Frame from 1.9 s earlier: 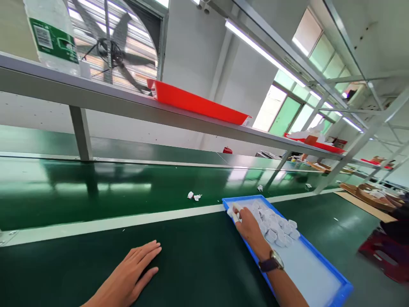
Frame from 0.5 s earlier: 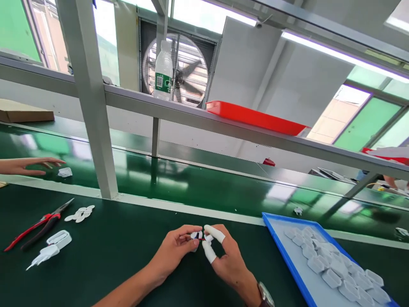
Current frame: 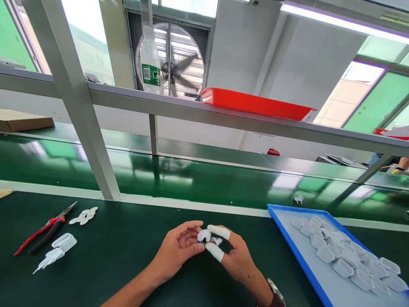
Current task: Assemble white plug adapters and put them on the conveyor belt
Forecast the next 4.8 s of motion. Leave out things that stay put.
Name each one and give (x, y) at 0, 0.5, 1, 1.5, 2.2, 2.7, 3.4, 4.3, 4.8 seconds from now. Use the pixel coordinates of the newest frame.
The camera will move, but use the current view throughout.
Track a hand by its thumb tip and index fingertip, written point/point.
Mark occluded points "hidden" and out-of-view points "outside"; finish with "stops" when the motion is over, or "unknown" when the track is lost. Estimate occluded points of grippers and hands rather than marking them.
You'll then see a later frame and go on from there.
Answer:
white adapter shell: hidden (196, 254) (192, 260) (191, 267) (191, 271) (193, 269) (200, 239) (191, 257) (201, 260)
white plug with wired circuit board: (208, 237) (217, 237) (208, 251) (201, 260) (207, 261) (205, 261) (213, 244) (205, 259) (206, 276)
left hand: (204, 248)/(203, 226) (194, 244)/(198, 234) (193, 247)/(196, 234) (192, 247)/(196, 239) (193, 251)/(200, 241) (194, 251)/(201, 242) (177, 186)/(182, 188) (201, 255)/(204, 237) (197, 254)/(202, 237)
right hand: (210, 245)/(207, 230) (220, 238)/(215, 226) (213, 252)/(209, 237) (211, 260)/(204, 247) (207, 261)/(200, 242) (208, 257)/(200, 242) (219, 240)/(217, 228) (210, 249)/(207, 237) (205, 247)/(199, 251)

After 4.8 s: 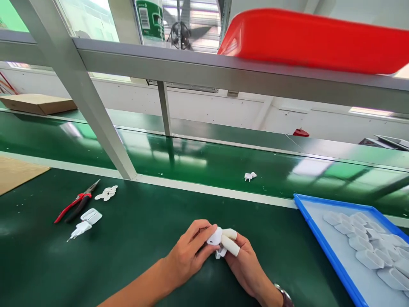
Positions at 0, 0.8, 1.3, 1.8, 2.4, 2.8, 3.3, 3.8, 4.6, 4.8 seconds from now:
white adapter shell: (215, 236) (189, 173) (175, 169) stops
white plug with wired circuit board: (220, 252) (197, 173) (181, 167) stops
white plug with wired circuit board: (250, 177) (250, 177) (250, 177) (250, 177) (250, 177) (191, 170) (198, 201) (231, 236) (236, 229) (237, 225)
left hand: (212, 244)/(218, 229) (203, 181)/(204, 174) (206, 216)/(207, 202) unknown
right hand: (221, 238)/(215, 240) (230, 239)/(223, 225) (230, 231)/(228, 220) (363, 256)/(356, 248) (219, 196)/(210, 183) (199, 172)/(191, 165) (204, 200)/(204, 191) (228, 234)/(221, 217) (232, 237)/(230, 222) (237, 232)/(236, 218)

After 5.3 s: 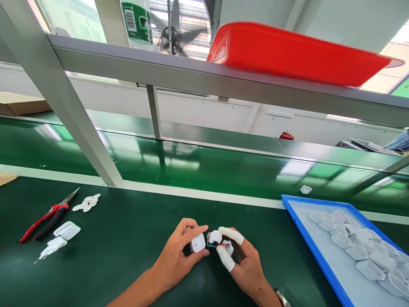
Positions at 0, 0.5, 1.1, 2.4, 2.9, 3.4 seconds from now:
white adapter shell: (198, 243) (201, 242) (202, 245) (207, 243) stops
white plug with wired circuit board: (219, 240) (211, 249) (207, 251) (216, 248) (218, 249) (218, 254)
left hand: (204, 248)/(208, 227) (199, 243)/(207, 230) (198, 245)/(208, 235) (204, 249)/(209, 239) stops
right hand: (221, 247)/(220, 232) (220, 255)/(213, 243) (221, 261)/(210, 247) (220, 258)/(210, 241) stops

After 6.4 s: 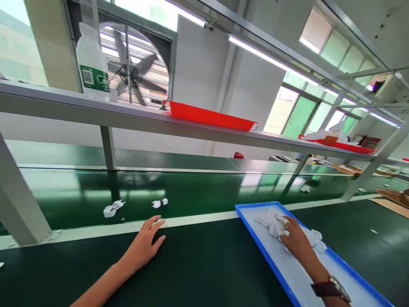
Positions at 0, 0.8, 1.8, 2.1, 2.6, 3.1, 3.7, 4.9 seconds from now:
white adapter shell: (284, 233) (172, 285) (172, 285) (172, 285) (164, 274) (169, 272) (167, 278) (159, 280)
white plug with wired circuit board: (160, 203) (188, 246) (179, 263) (192, 251) (187, 271) (184, 273) (177, 282) hidden
left hand: (161, 233)/(165, 222) (195, 258)/(195, 241) (182, 274)/(180, 250) (176, 296)/(174, 255) (163, 274)/(168, 254) (163, 276)/(172, 254) (162, 275)/(171, 262) (167, 280)/(167, 265)
right hand: (283, 230)/(276, 224) (198, 239)/(190, 240) (185, 270)/(179, 252) (190, 256)/(186, 245) (188, 269)/(185, 254) (186, 274)/(182, 259) (186, 279)/(178, 262) (181, 282)/(174, 265)

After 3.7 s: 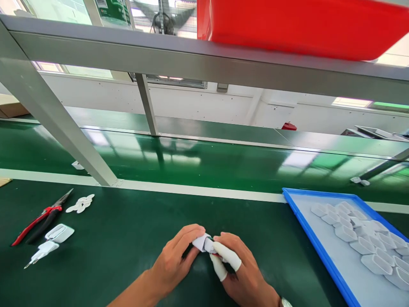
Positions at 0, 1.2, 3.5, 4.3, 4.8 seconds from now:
white adapter shell: (201, 243) (210, 241) (69, 170) stops
white plug with wired circuit board: (210, 246) hidden (151, 166) stops
right hand: (221, 255)/(213, 241) (215, 255)/(208, 238) (261, 208)/(265, 212) (210, 243)/(208, 238) (268, 181)/(263, 171)

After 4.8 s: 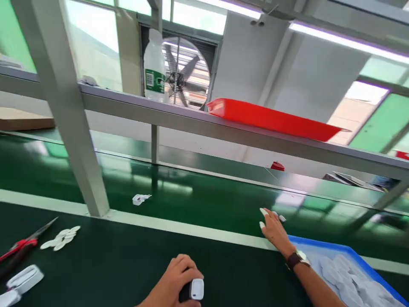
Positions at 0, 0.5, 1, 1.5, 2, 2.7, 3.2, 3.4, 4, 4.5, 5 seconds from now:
white adapter shell: (197, 289) (194, 282) (194, 292) (194, 292) (194, 292) (195, 293) (195, 302) stops
white plug with wired circuit board: (281, 218) (253, 235) (192, 270) (204, 293) (215, 293) (219, 296) outside outside (208, 305) outside outside
left hand: (197, 305)/(202, 283) (199, 304)/(201, 268) (191, 276)/(192, 258) (205, 304)/(204, 278) outside/(195, 264) (194, 299)/(200, 278) (191, 302)/(203, 285) (190, 303)/(203, 287) (191, 303)/(204, 288) (197, 305)/(204, 289) outside/(205, 288)

